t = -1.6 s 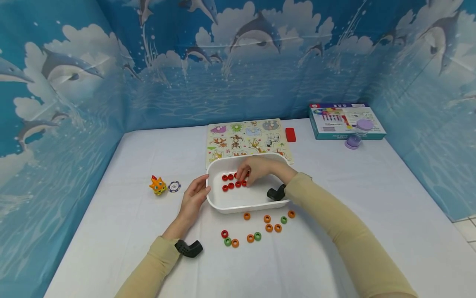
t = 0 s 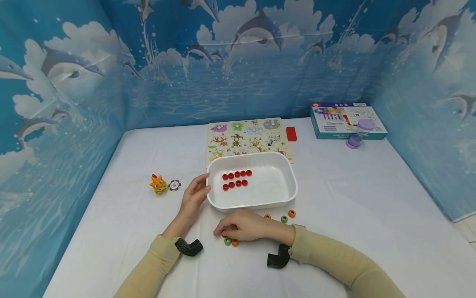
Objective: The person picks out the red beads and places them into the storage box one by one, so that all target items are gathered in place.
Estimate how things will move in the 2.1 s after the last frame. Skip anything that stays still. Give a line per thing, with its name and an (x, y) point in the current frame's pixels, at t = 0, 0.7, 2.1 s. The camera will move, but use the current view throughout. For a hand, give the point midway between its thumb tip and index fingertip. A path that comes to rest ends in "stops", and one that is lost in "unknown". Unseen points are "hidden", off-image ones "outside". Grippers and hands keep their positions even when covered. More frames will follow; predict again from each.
red ring bead: (224, 234) (227, 234) (251, 180)
right hand: (226, 235) (233, 235) (257, 179)

